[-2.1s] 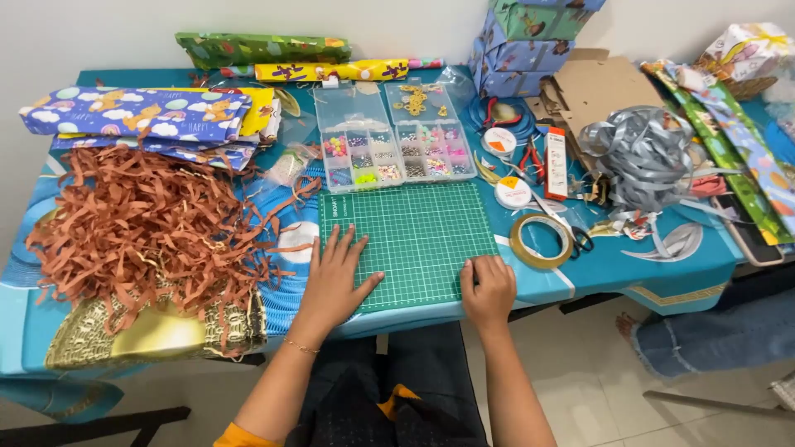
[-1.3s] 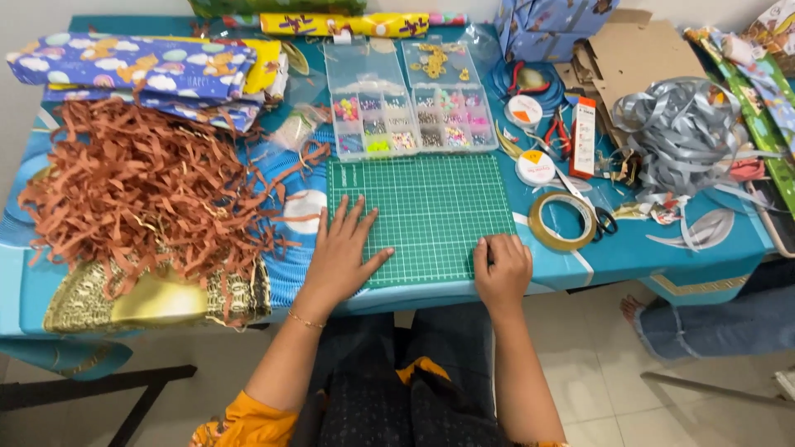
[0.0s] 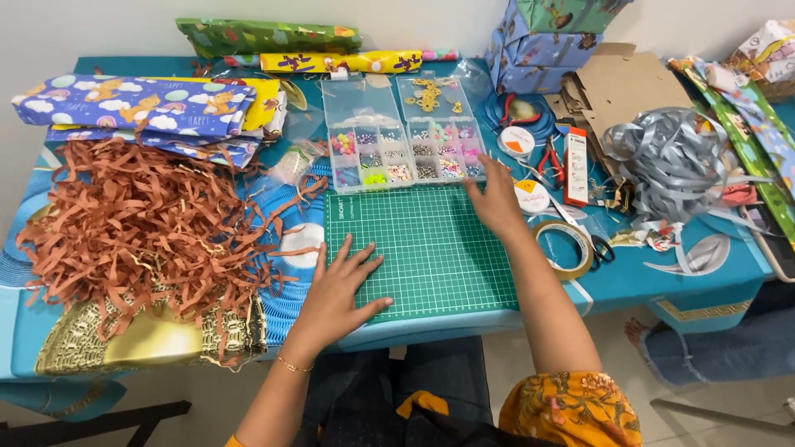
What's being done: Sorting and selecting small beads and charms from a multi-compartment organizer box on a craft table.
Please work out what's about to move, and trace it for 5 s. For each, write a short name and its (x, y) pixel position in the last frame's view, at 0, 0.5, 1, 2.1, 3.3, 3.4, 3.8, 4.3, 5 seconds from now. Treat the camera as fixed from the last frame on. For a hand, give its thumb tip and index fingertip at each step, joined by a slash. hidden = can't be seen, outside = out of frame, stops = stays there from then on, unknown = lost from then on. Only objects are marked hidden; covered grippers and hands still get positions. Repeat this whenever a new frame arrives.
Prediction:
left hand: (396, 303)/(384, 262) (395, 303)/(384, 264) (396, 304)/(384, 263) (291, 250)/(277, 197) (400, 186)/(391, 162) (392, 178)/(389, 168) (382, 169)/(382, 169) (383, 176)/(392, 166) (387, 171)/(385, 163)
right hand: (465, 182)/(479, 156) (466, 177)/(474, 178) (463, 178)/(469, 178) (346, 171)/(363, 183) (406, 157)/(409, 154) (400, 161)/(404, 159) (388, 167)/(390, 166) (389, 171)/(396, 167) (386, 170)/(389, 166)

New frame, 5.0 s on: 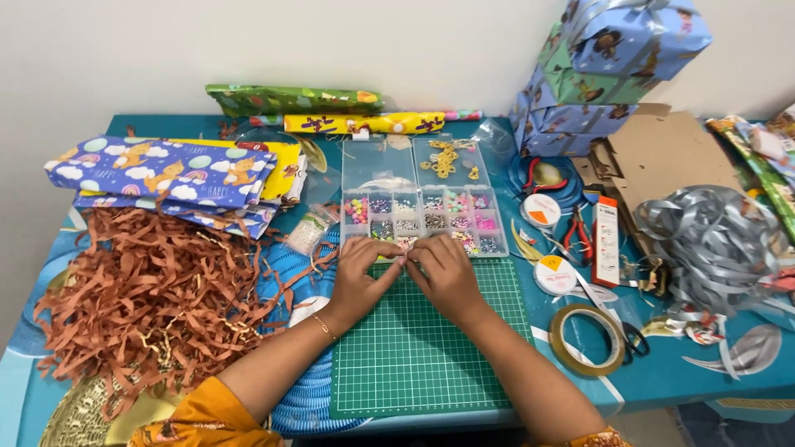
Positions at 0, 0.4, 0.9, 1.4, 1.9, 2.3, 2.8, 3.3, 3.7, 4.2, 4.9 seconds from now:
left hand: (403, 261)/(402, 254) (405, 259)/(403, 253) (402, 259)/(399, 256) (402, 259)/(397, 258) (403, 267)/(399, 265) (401, 264)/(396, 261) (400, 266)/(396, 262) (401, 266)/(397, 264) (400, 268)/(392, 271) (397, 260)/(392, 263) (409, 266)/(399, 247)
right hand: (402, 258)/(406, 256) (406, 264)/(408, 254) (402, 264)/(410, 256) (405, 264)/(406, 255) (405, 266)/(404, 262) (402, 265)/(404, 256) (406, 262)/(404, 257) (406, 264)/(404, 255) (405, 261)/(404, 256) (411, 254)/(417, 256) (393, 277)/(397, 266)

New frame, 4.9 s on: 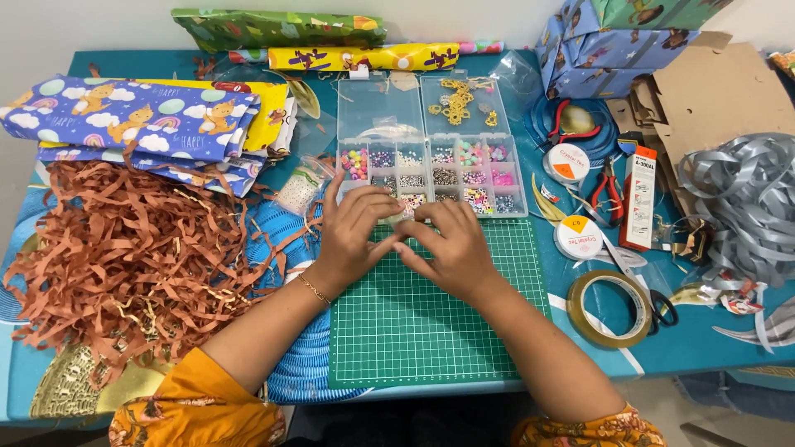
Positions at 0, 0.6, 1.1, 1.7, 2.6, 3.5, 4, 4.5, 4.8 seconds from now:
small clear zip bag: (396, 228) (409, 236) (435, 280) (434, 292) (433, 288) (431, 283) (411, 241) (393, 224) (391, 224)
yellow bead: hidden hidden hidden hidden hidden hidden (388, 177) (396, 205) hidden
left hand: (414, 229)/(403, 207) (423, 244)/(416, 227) (444, 296)/(443, 269) (442, 303)/(443, 281) (442, 301)/(441, 281) (442, 297)/(441, 277) (431, 250)/(419, 226) (413, 230)/(395, 205) (414, 233)/(395, 206)
right hand: (395, 242)/(401, 229) (487, 175)/(478, 180) (445, 208)/(435, 197) (405, 196)/(403, 196) (401, 215)/(384, 219) (362, 161)/(354, 157) (389, 183)/(385, 174) (412, 222)/(399, 204) (399, 217)/(399, 203)

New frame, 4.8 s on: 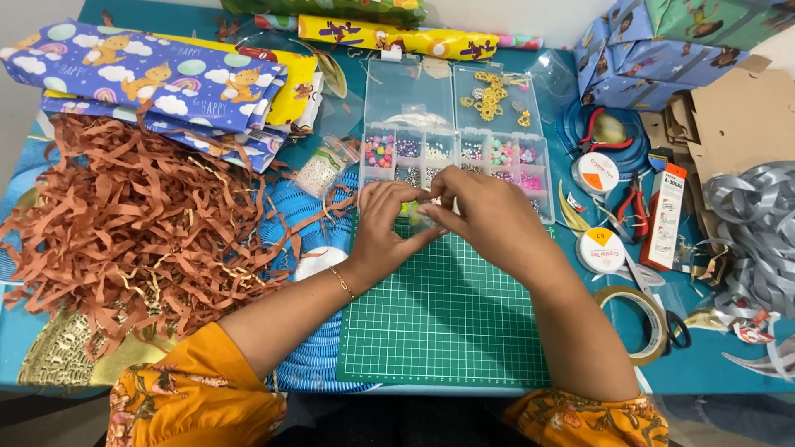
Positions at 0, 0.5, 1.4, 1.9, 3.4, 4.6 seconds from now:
small clear zip bag: (420, 216) (450, 273) (430, 225) (435, 229) (439, 249) (428, 244)
left hand: (443, 227)/(427, 198) (468, 294)/(470, 263) (451, 238)/(436, 208) (454, 242)/(448, 208) (443, 273)/(464, 236) (431, 260)/(453, 227)
right hand: (432, 210)/(434, 195) (432, 173)/(428, 170) (448, 220)/(445, 202) (464, 230)/(453, 209) (387, 152)/(388, 143) (378, 160)/(385, 156)

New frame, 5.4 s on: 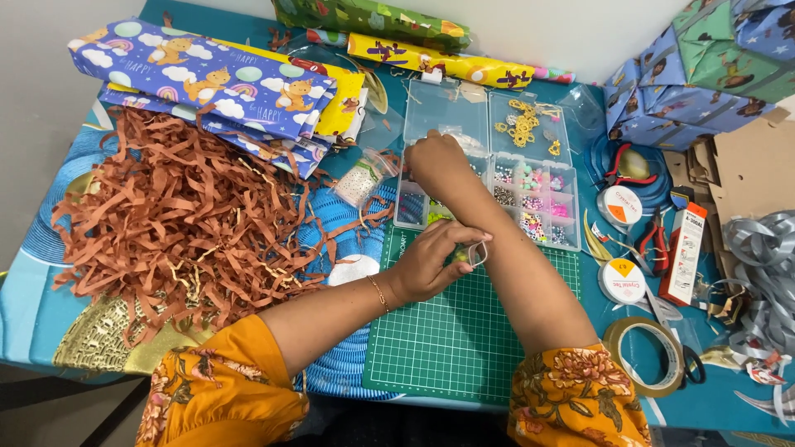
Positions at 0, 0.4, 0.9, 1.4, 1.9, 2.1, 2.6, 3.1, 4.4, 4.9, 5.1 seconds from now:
small clear zip bag: (470, 255) (470, 241) (458, 217) (458, 218) (460, 218) (462, 216) (469, 220) (465, 228) (478, 279) (474, 252) (458, 217)
pink beads: hidden (425, 156) (472, 202) (474, 207) (463, 214) (467, 213) (469, 220) (465, 229) hidden hidden hidden
pale pink bead: hidden hidden hidden hidden hidden hidden hidden hidden hidden (458, 160) (484, 195)
left hand: (472, 267)/(486, 235) (471, 253)/(482, 221) (461, 225)/(461, 199) (465, 222)/(462, 194) (477, 231)/(465, 188) (469, 223)/(469, 190) (476, 238)/(470, 204) (479, 233)/(472, 223) (495, 297)/(499, 267) (487, 269)/(494, 236) (471, 229)/(466, 191)
right hand: (415, 173)/(417, 168) (428, 161)/(424, 155) (475, 208)/(467, 195) (478, 212)/(473, 202) (486, 213)/(479, 209) (497, 211)/(488, 211) (498, 219)/(496, 215) (489, 224)/(488, 220) (416, 167)/(412, 171) (458, 169)/(450, 151) (485, 205)/(479, 189)

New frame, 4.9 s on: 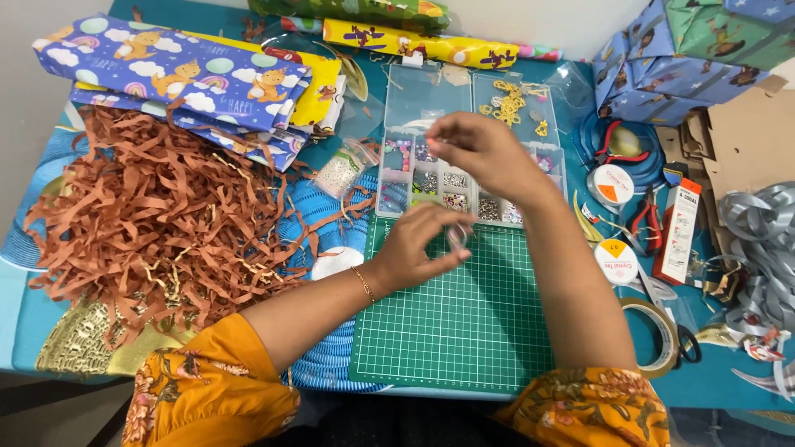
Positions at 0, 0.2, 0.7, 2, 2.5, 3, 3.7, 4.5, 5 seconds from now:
small clear zip bag: (455, 238) (437, 203) (438, 204) (470, 254) (549, 275) (553, 251) stops
pale pink bead: (434, 144) (458, 179) (447, 193) hidden hidden hidden hidden hidden hidden
left hand: (467, 255)/(474, 221) (450, 215)/(443, 175) (454, 215)/(443, 171) (471, 247)/(468, 245) (468, 240)/(472, 228) (469, 245)/(474, 231) (469, 246)/(475, 232) (474, 260)/(474, 253) (480, 321)/(463, 302)
right hand: (434, 153)/(425, 135) (460, 189)/(453, 173) (457, 202)/(448, 189) (481, 248)/(477, 247) (564, 266)/(556, 259) (552, 272)/(553, 254) (529, 278)/(542, 249) (523, 286)/(545, 256) (522, 287)/(548, 251)

